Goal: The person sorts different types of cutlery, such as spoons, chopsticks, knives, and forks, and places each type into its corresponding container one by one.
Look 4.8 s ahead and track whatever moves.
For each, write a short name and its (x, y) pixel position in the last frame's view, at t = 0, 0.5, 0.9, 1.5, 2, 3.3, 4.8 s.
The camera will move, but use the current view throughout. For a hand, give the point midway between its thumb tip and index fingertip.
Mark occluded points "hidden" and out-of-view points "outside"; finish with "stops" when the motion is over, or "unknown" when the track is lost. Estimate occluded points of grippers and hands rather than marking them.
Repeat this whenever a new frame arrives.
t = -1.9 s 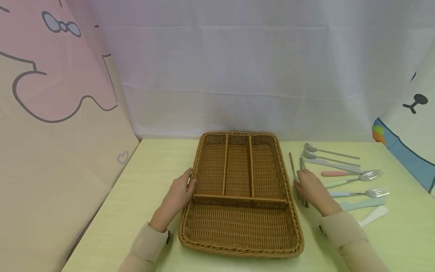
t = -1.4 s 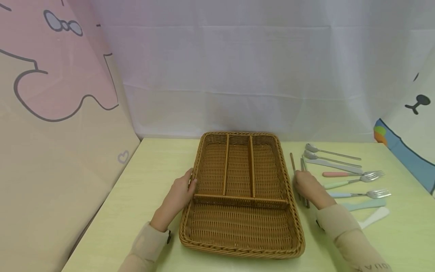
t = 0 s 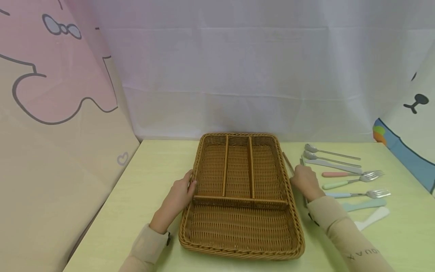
brown-handled metal chopstick: (294, 173) (299, 163) (290, 158) (274, 164) (271, 176) (267, 178) (267, 177)
right hand: (296, 179) (300, 174) (291, 170) (275, 175) (271, 180) (267, 176) (306, 183)

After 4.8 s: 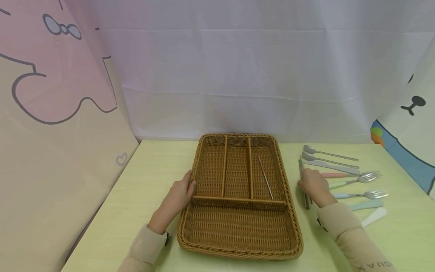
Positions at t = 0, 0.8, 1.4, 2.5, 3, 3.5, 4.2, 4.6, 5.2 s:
green-handled metal chopstick: (302, 181) (299, 181) (295, 178) (285, 170) (272, 166) (271, 171) (268, 178) stops
right hand: (304, 183) (301, 185) (298, 183) (289, 173) (276, 174) stops

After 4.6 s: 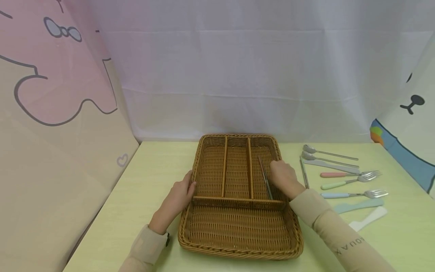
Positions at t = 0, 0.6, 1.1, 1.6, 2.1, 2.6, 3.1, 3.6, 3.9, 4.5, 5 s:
brown-handled metal chopstick: (307, 183) (307, 183) (307, 183) (307, 183) (307, 184) (307, 184) (304, 184) (302, 184) (302, 184) (301, 182) (299, 175)
right hand: (273, 176) (274, 174) (286, 164) (304, 175) (306, 180) (307, 180) (306, 182) (304, 182) (303, 182) (300, 180) (296, 175)

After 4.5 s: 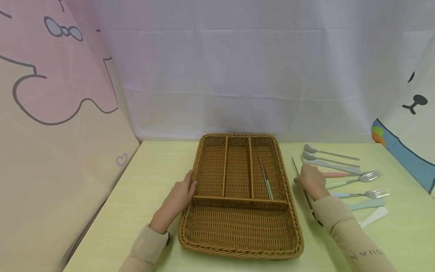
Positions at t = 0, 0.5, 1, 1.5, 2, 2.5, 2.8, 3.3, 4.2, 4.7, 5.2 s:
brown-handled metal chopstick: (302, 182) (300, 175) (289, 170) (279, 168) (270, 179) stops
right hand: (300, 180) (297, 175) (288, 167) (274, 168) (276, 169) (277, 170) (284, 166) (299, 168) (308, 177) (309, 177) (306, 176)

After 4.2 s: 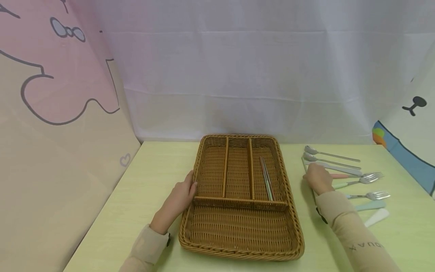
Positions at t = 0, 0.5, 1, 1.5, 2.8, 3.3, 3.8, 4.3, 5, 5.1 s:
green-handled metal chopstick: (309, 180) (309, 180) (308, 178) (301, 171) (278, 163) (274, 167) (272, 175) (266, 177) stops
right hand: (309, 179) (310, 179) (306, 177) (300, 171) (278, 164) (271, 169) (266, 170) (260, 176) (259, 182) (258, 182)

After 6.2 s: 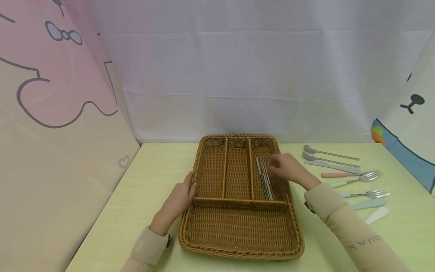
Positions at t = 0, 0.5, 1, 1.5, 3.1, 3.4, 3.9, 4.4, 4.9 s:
pink-handled fork: (351, 175) (351, 175) (351, 175) (351, 174) (350, 171) (346, 168) (326, 161) (302, 167) (274, 183)
right hand: (269, 167) (292, 163) (314, 167) (321, 174) (323, 166) (316, 162) (299, 160) (273, 167) (243, 184)

